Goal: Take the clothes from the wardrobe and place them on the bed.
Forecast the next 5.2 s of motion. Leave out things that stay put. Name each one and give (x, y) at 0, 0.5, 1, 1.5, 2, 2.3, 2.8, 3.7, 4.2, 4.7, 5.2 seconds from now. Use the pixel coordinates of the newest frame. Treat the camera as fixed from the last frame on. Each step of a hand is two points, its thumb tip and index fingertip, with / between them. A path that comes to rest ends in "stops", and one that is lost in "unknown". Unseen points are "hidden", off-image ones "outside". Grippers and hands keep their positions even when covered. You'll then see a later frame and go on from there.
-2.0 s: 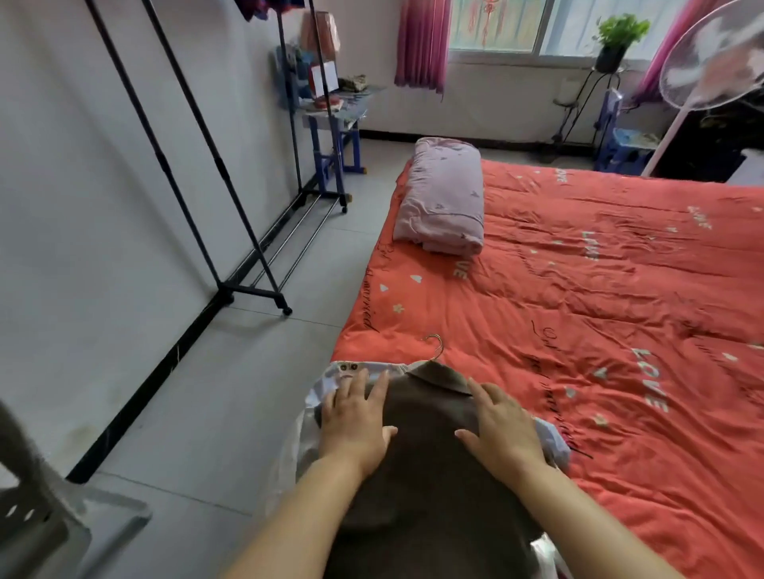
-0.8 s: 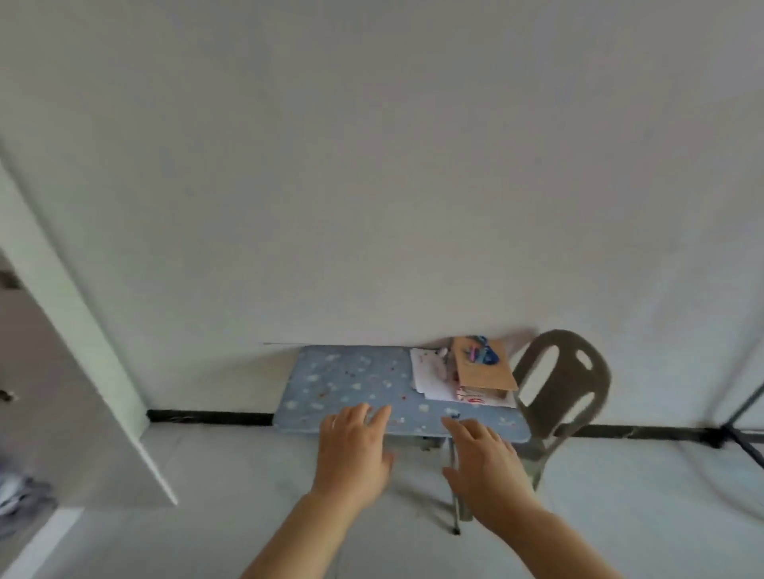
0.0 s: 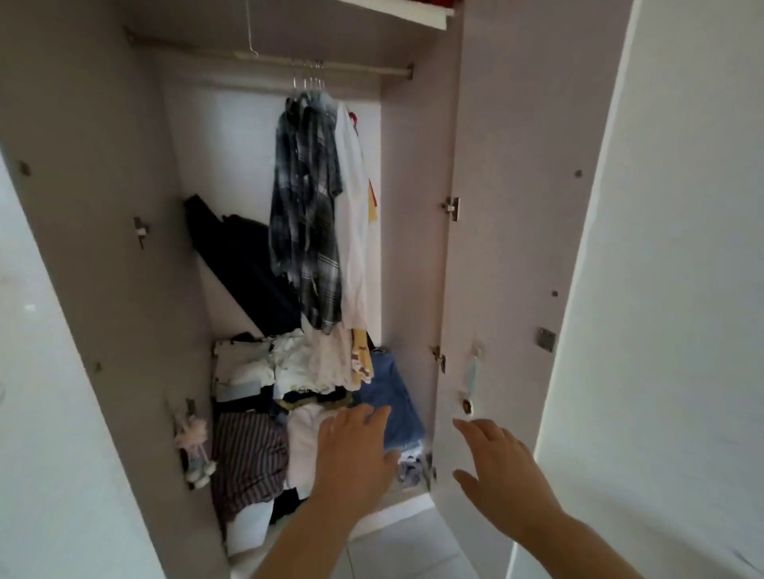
black and gray plaid shirt on hanger: (304, 215) (304, 215) (304, 215) (304, 215) (311, 175) (309, 179) (309, 168) (357, 319) (452, 419) outside hidden
left hand: (402, 433)/(393, 391) (355, 301)/(348, 283) (309, 217)/(304, 201) (289, 158)/(281, 142) (292, 146)/(284, 128) (291, 144)/(284, 126) (285, 130)/(277, 106) (338, 248)/(335, 212) (429, 329)/(435, 282) outside unknown
right hand: (445, 455)/(445, 407) (380, 309)/(375, 286) (317, 213)/(315, 188) (293, 122)/(283, 105) (306, 115)/(310, 93) (302, 126)/(306, 95) (306, 112)/(306, 80) (362, 250)/(365, 212) (465, 349)/(474, 289) outside unknown

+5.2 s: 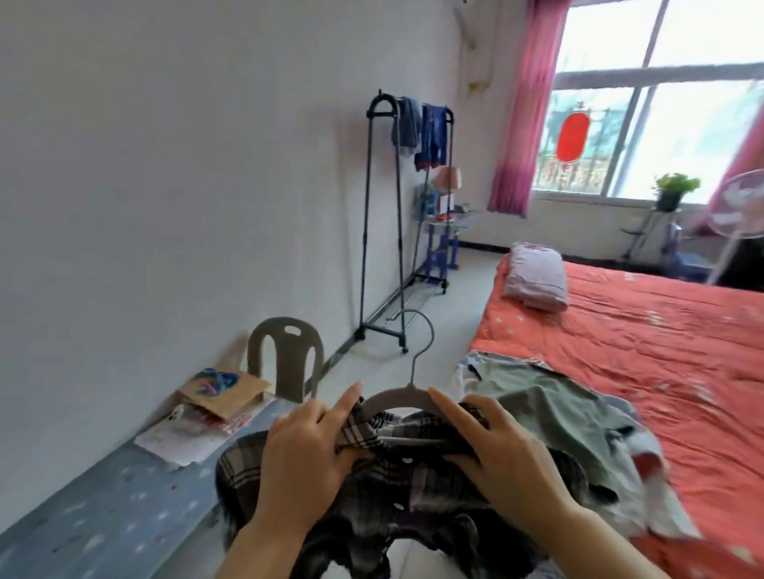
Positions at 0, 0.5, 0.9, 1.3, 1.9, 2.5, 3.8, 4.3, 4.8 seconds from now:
black and gray plaid shirt on hanger: (406, 507) (585, 463) (595, 427) (564, 392) (549, 383) (532, 405) hidden hidden hidden
left hand: (366, 462)/(354, 385) (578, 416)/(580, 350) (587, 378)/(586, 334) (557, 342)/(559, 311) (545, 327)/(538, 304) (529, 341)/(519, 331) unknown
right hand: (449, 481)/(433, 387) (653, 438)/(655, 352) (647, 395)/(646, 329) (603, 355)/(604, 304) (576, 339)/(579, 307) (552, 349)/(547, 338) unknown

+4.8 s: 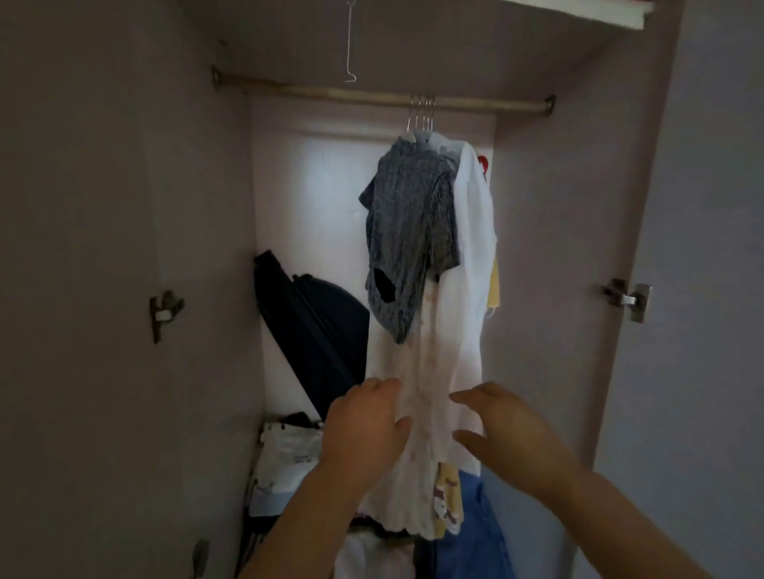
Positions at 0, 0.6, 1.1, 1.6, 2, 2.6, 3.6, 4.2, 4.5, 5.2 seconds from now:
dark gray speckled top on hanger: (408, 233) (408, 233) (424, 229) (418, 222) (418, 215) (409, 240) (471, 451) hidden hidden hidden
left hand: (415, 405)/(406, 374) (385, 244)/(377, 223) (390, 194)/(381, 174) (389, 180)/(382, 157) (394, 166)/(388, 141) (402, 179)/(389, 145) (476, 416)/(482, 355) unknown
right hand: (446, 421)/(441, 379) (381, 229)/(371, 207) (419, 157)/(418, 134) (415, 148)/(424, 130) (416, 138)/(431, 129) (402, 167)/(408, 152) (497, 426)/(512, 363) unknown

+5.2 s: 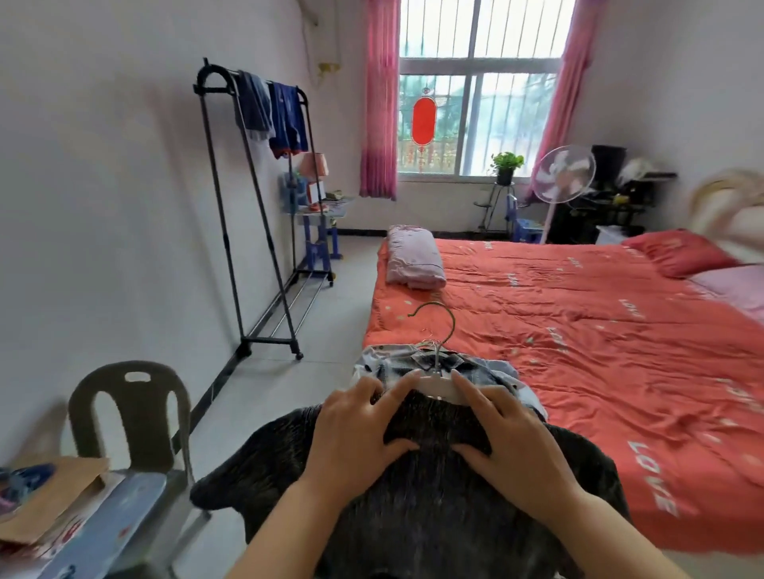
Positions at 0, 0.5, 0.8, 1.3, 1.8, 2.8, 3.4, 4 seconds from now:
dark gray speckled top on hanger: (424, 513) (472, 373) (465, 340) (453, 359) (441, 354) hidden hidden hidden
left hand: (417, 458)/(407, 372) (460, 365)/(455, 316) (452, 333)/(445, 299) (432, 349)/(424, 333) (368, 360)/(355, 345) unknown
right hand: (451, 456)/(451, 369) (479, 364)/(478, 311) (467, 333)/(464, 295) (459, 356)/(455, 340) (392, 350)/(379, 331) unknown

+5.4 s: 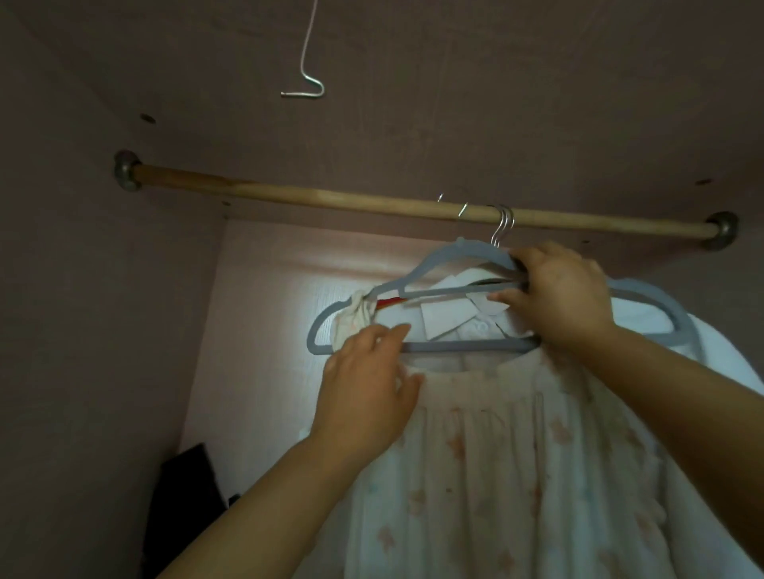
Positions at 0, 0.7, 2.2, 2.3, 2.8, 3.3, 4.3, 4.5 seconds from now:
cream floral dress on gray hanger: (501, 466) outside hidden hidden hidden hidden hidden hidden
left hand: (421, 360)/(411, 305) (431, 480)/(393, 376) unknown
right hand: (489, 288)/(507, 253) (533, 448)/(542, 367) unknown

